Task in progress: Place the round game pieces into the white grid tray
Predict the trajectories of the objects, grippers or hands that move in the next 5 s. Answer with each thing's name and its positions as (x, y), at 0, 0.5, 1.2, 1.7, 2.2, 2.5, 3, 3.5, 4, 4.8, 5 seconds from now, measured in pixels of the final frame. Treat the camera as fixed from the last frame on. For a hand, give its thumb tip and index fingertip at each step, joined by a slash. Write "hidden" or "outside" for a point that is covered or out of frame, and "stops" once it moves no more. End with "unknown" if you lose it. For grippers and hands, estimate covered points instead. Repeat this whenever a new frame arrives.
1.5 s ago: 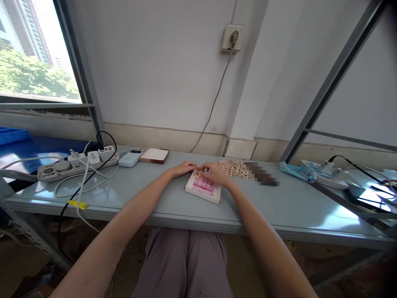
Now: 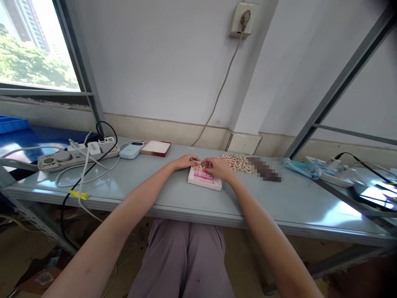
round wooden game piece: hidden (216, 163) (206, 165) (202, 168) (199, 166) (205, 165) (204, 167) (203, 165) (203, 165) (203, 165) hidden
round wooden game piece: hidden hidden hidden hidden hidden hidden hidden hidden (227, 165) (223, 160) (210, 164)
right hand: (204, 168)/(202, 165) (218, 165)/(211, 163) (212, 165)/(207, 163) (207, 170)/(205, 167) (200, 167)/(199, 167) (211, 165)/(208, 165) (210, 168)/(207, 167) (224, 161)/(225, 161) (227, 170)/(225, 170) (222, 164)/(223, 162) (211, 167)/(211, 164)

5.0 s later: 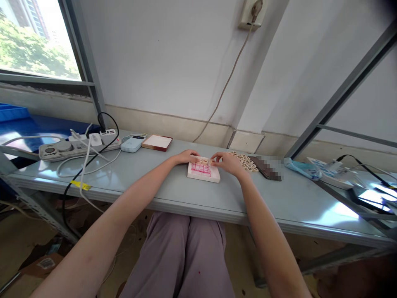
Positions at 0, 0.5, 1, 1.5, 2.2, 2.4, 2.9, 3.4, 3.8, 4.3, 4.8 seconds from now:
round wooden game piece: hidden hidden hidden (228, 161) (199, 164) (197, 165) (196, 164) hidden hidden hidden hidden
round wooden game piece: hidden hidden hidden hidden hidden hidden hidden (225, 158) (220, 156) (204, 163) (205, 164)
left hand: (199, 162)/(201, 160) (200, 160)/(201, 160) (199, 159)/(199, 160) (197, 157)/(193, 159) (201, 152)/(197, 159) (201, 155)/(198, 158) (199, 164)/(200, 159) stops
right hand: (213, 163)/(212, 161) (212, 164)/(213, 159) (232, 161)/(232, 159) (230, 164)/(231, 163) (199, 166)/(199, 162) (198, 169)/(199, 173) (227, 161)/(226, 160) (229, 165)/(224, 161) (219, 159)/(217, 156) (206, 168)/(204, 164) (208, 165)/(206, 165)

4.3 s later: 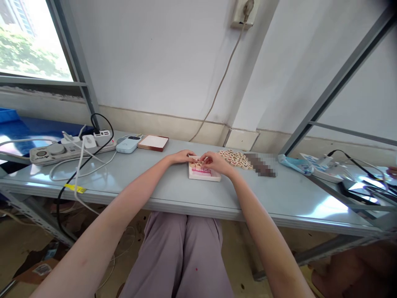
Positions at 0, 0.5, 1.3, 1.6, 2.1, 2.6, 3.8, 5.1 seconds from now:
round wooden game piece: hidden hidden hidden (218, 154) (205, 162) (205, 164) hidden hidden
left hand: (197, 162)/(198, 161) (197, 163)/(197, 161) (194, 158)/(195, 156) (194, 157)/(193, 157) (194, 157)/(194, 157) (197, 159)/(197, 157) (194, 156)/(195, 151) (193, 157)/(193, 157)
right hand: (203, 166)/(200, 163) (204, 163)/(202, 164) (215, 158)/(216, 159) (217, 157)/(217, 155) (204, 167)/(203, 163) (209, 158)/(209, 154) (210, 158)/(210, 158) (225, 160)/(224, 157)

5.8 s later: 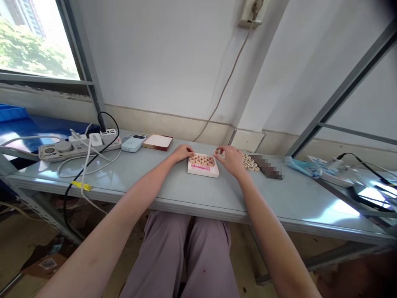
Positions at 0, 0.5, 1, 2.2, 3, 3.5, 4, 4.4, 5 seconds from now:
round wooden game piece: (216, 152) (199, 166) (195, 166) hidden hidden hidden hidden hidden hidden
round wooden game piece: hidden hidden hidden (218, 157) (202, 161) (201, 166) hidden hidden hidden
right hand: (215, 155)/(216, 152) (200, 167)/(201, 168) (197, 167)/(195, 169) (216, 159)/(217, 159) (202, 166)/(200, 160) (202, 165)/(201, 168) (226, 158)/(229, 151) (224, 158)/(223, 153) (223, 159)/(222, 156)

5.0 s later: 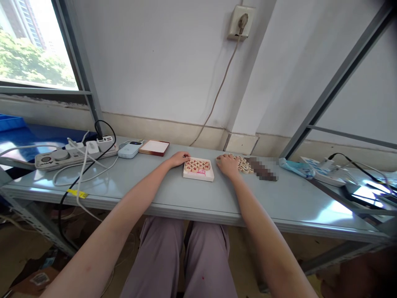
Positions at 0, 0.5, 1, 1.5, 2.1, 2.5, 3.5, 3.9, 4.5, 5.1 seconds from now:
round wooden game piece: hidden (218, 160) (208, 159) (205, 167) hidden hidden hidden hidden hidden hidden
round wooden game piece: hidden hidden hidden hidden (232, 162) (232, 166) (208, 168) (206, 169) hidden hidden
left hand: (190, 159)/(191, 159) (190, 158)/(191, 160) (190, 159)/(191, 159) (190, 159)/(191, 160) (193, 158)/(192, 160) (194, 170)/(194, 159) (195, 169)/(194, 158) (195, 169)/(194, 159) (194, 169)/(194, 158) (191, 159)/(190, 159)
right hand: (219, 163)/(218, 159) (219, 162)/(219, 161) (209, 161)/(207, 159) (204, 174)/(203, 169) (230, 163)/(229, 161) (231, 168)/(232, 165) (208, 172)/(206, 170) (207, 174)/(206, 171) (202, 173)/(200, 161) (209, 163)/(210, 151)

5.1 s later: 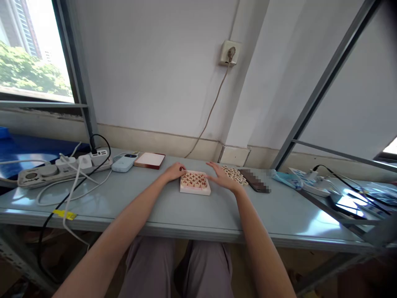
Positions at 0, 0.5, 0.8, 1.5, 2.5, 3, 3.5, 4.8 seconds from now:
round wooden game piece: hidden (220, 177) (204, 172) (188, 183) hidden hidden hidden hidden
round wooden game piece: hidden hidden hidden hidden hidden (217, 172) (203, 174) hidden
right hand: (205, 176)/(206, 164) (220, 178)/(219, 175) (203, 175)/(202, 170) (188, 184)/(188, 187) (217, 176)/(217, 171) (213, 175)/(211, 169) (198, 176)/(196, 177) (218, 174)/(216, 170)

